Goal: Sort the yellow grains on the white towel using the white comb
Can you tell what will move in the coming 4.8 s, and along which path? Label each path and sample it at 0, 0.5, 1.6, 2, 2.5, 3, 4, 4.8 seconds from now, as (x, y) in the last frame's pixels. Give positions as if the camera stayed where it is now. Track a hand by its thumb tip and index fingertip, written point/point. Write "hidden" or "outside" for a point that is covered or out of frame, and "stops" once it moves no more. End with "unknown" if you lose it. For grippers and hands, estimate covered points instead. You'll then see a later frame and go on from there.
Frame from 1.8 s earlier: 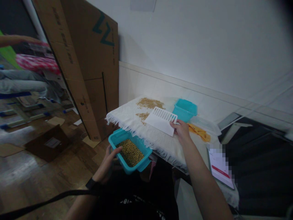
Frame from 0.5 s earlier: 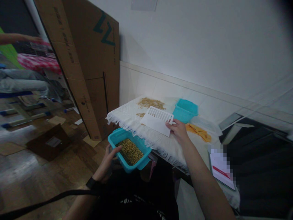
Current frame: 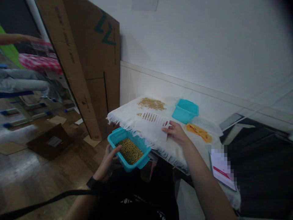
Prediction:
white plastic comb: (152, 125) (152, 123) (150, 113) (166, 111) (166, 115) (162, 116) (174, 124) (172, 126)
right hand: (162, 129)/(163, 125) (160, 127)/(162, 123) (155, 117)/(158, 115) (170, 115)/(174, 114) (171, 119)/(173, 118) (169, 120)/(171, 118) (180, 128)/(183, 126) (179, 131)/(182, 129)

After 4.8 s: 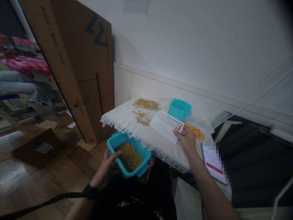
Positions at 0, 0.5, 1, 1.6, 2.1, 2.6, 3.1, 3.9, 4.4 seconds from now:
white plastic comb: (167, 126) (165, 127) (161, 127) (156, 135) (162, 126) (159, 128) (161, 133) (157, 134) (148, 141)
right hand: (173, 130)/(176, 128) (172, 131)/(174, 129) (168, 131)/(171, 129) (163, 141)/(163, 140) (169, 134)/(170, 134) (167, 135)/(168, 135) (168, 139)/(169, 139) (164, 140)/(165, 140) (159, 147)/(158, 146)

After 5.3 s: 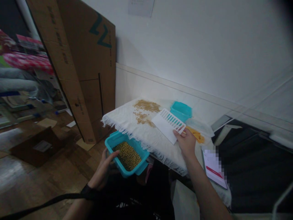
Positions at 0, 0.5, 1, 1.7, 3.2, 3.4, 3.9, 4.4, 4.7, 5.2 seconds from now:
white plastic comb: (168, 125) (165, 126) (166, 131) (166, 135) (163, 130) (161, 131) (161, 131) (161, 132) stops
right hand: (174, 130)/(176, 129) (170, 132)/(171, 131) (173, 140)/(175, 140) (172, 143)/(174, 145) (170, 137)/(171, 137) (168, 138)/(169, 138) (168, 138)/(169, 139) (168, 139)/(168, 140) stops

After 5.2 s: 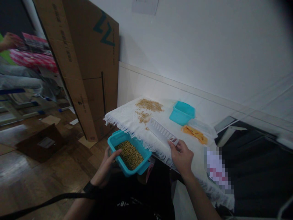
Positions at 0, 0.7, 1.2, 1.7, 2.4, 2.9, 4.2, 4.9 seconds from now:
white plastic comb: (163, 133) (161, 134) (160, 134) (153, 143) (153, 121) (170, 120) (167, 123) (165, 124)
right hand: (170, 141)/(171, 141) (170, 138)/(170, 138) (169, 138)/(169, 138) (164, 146)/(162, 145) (159, 125)/(162, 124) (175, 125)/(179, 124) (173, 127)/(176, 126) (172, 128)/(175, 127)

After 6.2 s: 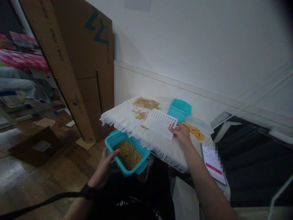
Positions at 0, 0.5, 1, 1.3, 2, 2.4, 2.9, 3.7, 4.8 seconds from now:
white plastic comb: (160, 124) (157, 123) (154, 124) (152, 125) (149, 128) (147, 127) (145, 117) (168, 115) (159, 116)
right hand: (168, 128)/(170, 125) (164, 127)/(167, 124) (162, 127)/(164, 125) (161, 128)/(163, 125) (158, 132)/(158, 128) (157, 130)/(159, 127) (149, 121)/(152, 119) (171, 119)/(174, 118) (165, 121)/(167, 119)

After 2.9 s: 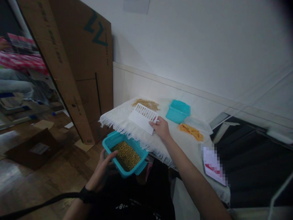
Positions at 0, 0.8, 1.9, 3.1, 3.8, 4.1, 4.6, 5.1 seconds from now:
white plastic comb: (144, 119) (167, 117) (159, 118) (159, 120) (160, 120) (159, 120) stops
right hand: (149, 122)/(152, 121) (170, 121)/(173, 119) (165, 122)/(167, 121) (164, 123)/(167, 122) stops

